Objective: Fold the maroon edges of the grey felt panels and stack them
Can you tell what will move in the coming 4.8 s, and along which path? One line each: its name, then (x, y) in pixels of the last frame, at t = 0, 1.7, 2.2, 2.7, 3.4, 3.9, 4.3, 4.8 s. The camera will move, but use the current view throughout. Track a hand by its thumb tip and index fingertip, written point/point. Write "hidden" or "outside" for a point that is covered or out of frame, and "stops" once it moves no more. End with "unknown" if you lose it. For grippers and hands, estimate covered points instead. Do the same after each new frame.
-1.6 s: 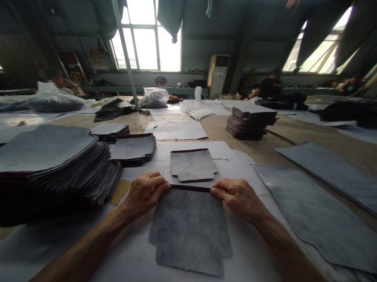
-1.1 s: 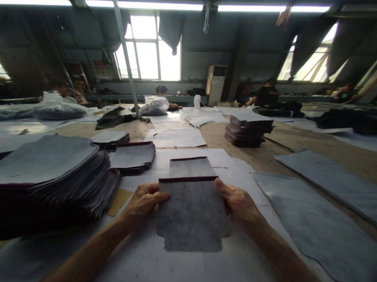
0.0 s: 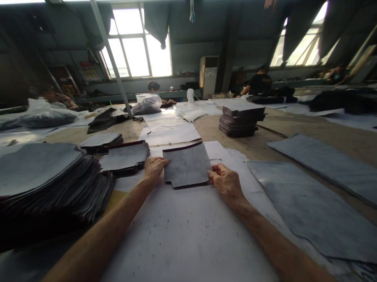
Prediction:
grey felt panel with maroon edge: (187, 164) (188, 170) (188, 171) (193, 185) (194, 186) (196, 185) stops
small stack of folded felt panels: (187, 167) (188, 172) (188, 173) (193, 181) (194, 183) (196, 187) stops
left hand: (168, 159)/(166, 159) (170, 156)/(167, 157) (172, 153)/(172, 154) (183, 168)/(183, 156) (182, 167)/(180, 156) (186, 169)/(183, 162) (184, 166)/(179, 157) (210, 191)/(209, 180)
right hand: (206, 167)/(207, 171) (209, 175)/(210, 169) (209, 176)/(209, 169) (210, 171)/(213, 159) (210, 174)/(211, 164) (214, 165)/(212, 165) (211, 169)/(213, 162) (218, 170)/(220, 164)

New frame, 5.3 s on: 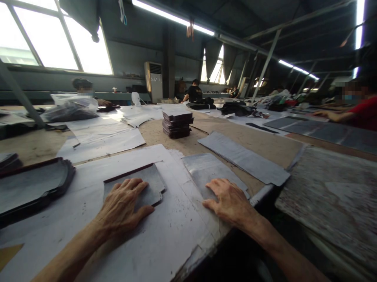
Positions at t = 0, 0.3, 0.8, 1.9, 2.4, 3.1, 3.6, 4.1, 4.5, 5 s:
grey felt panel with maroon edge: (213, 177) (216, 178) (218, 177) hidden hidden (138, 263) (130, 268) (126, 271) (121, 274) (113, 280)
left hand: (151, 204)/(148, 185) (150, 207)/(149, 183) (184, 203)/(187, 194) unknown
right hand: (204, 199)/(205, 189) (214, 200)/(209, 202) (216, 203)/(214, 206) unknown

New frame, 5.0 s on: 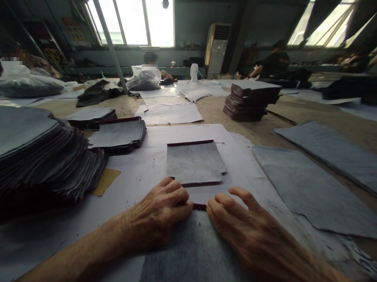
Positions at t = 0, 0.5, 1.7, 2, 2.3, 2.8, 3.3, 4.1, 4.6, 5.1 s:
grey felt panel with maroon edge: (191, 249) (183, 248) (178, 236) (177, 235) (175, 236) (180, 239) (186, 249) (201, 248) (212, 248) (214, 244)
left hand: (180, 212)/(196, 211) (166, 202)/(186, 202) (147, 193)/(162, 197) (145, 202)/(153, 212) (146, 203)/(151, 213) (149, 201)/(153, 211) (163, 205)/(179, 205) (160, 204)/(170, 189) (214, 210)/(228, 209) (215, 212)/(236, 215)
right hand: (224, 219)/(205, 213) (212, 216)/(198, 215) (192, 216)/(171, 204) (192, 217)/(165, 201) (194, 218)/(164, 201) (209, 210)/(189, 199) (221, 217)/(200, 205) (268, 237)/(245, 225) (267, 239)/(236, 217) (265, 240)/(236, 217)

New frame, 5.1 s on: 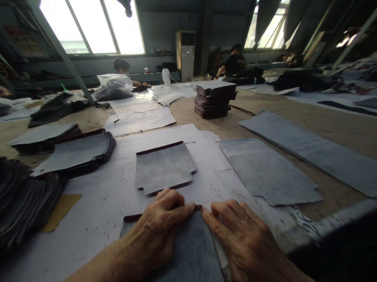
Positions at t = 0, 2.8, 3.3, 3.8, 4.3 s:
grey felt panel with maroon edge: (180, 249) hidden (175, 234) (186, 226) (166, 199)

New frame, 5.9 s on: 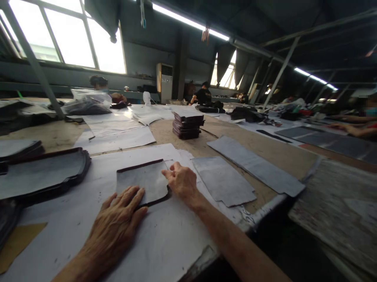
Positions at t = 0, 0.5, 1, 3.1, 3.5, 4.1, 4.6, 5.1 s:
grey felt panel with maroon edge: (223, 179) (220, 177) (220, 177) (167, 256) (123, 270) (132, 262) (131, 261) (127, 266)
left hand: (142, 208)/(144, 192) (144, 207)/(142, 190) (143, 213)/(145, 191) (149, 222)/(151, 205) (131, 240)/(144, 226) (128, 239)/(147, 229) (127, 243)/(147, 235) (127, 246)/(145, 238)

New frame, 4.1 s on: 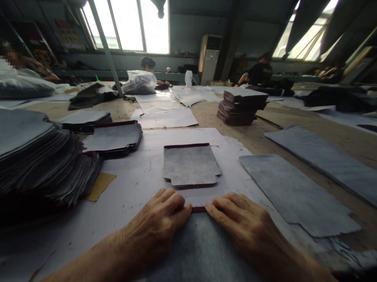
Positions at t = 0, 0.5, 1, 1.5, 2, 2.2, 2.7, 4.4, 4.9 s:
grey felt panel with maroon edge: (197, 249) (197, 250) (193, 252) (181, 251) (178, 247) (179, 248) (178, 247) (178, 248) (203, 230)
left hand: (178, 214)/(196, 211) (178, 218)/(196, 217) (177, 219)/(194, 219) (160, 216)/(176, 213) (159, 217)/(172, 219) (149, 212)/(165, 212) (149, 215)/(164, 212) (141, 236)/(159, 214) unknown
right hand: (221, 216)/(206, 210) (218, 220)/(204, 215) (207, 221)/(195, 220) (202, 218)/(187, 211) (183, 219)/(173, 220) (185, 218)/(173, 217) (183, 219)/(168, 213) (184, 221)/(163, 209) (175, 213)/(171, 213)

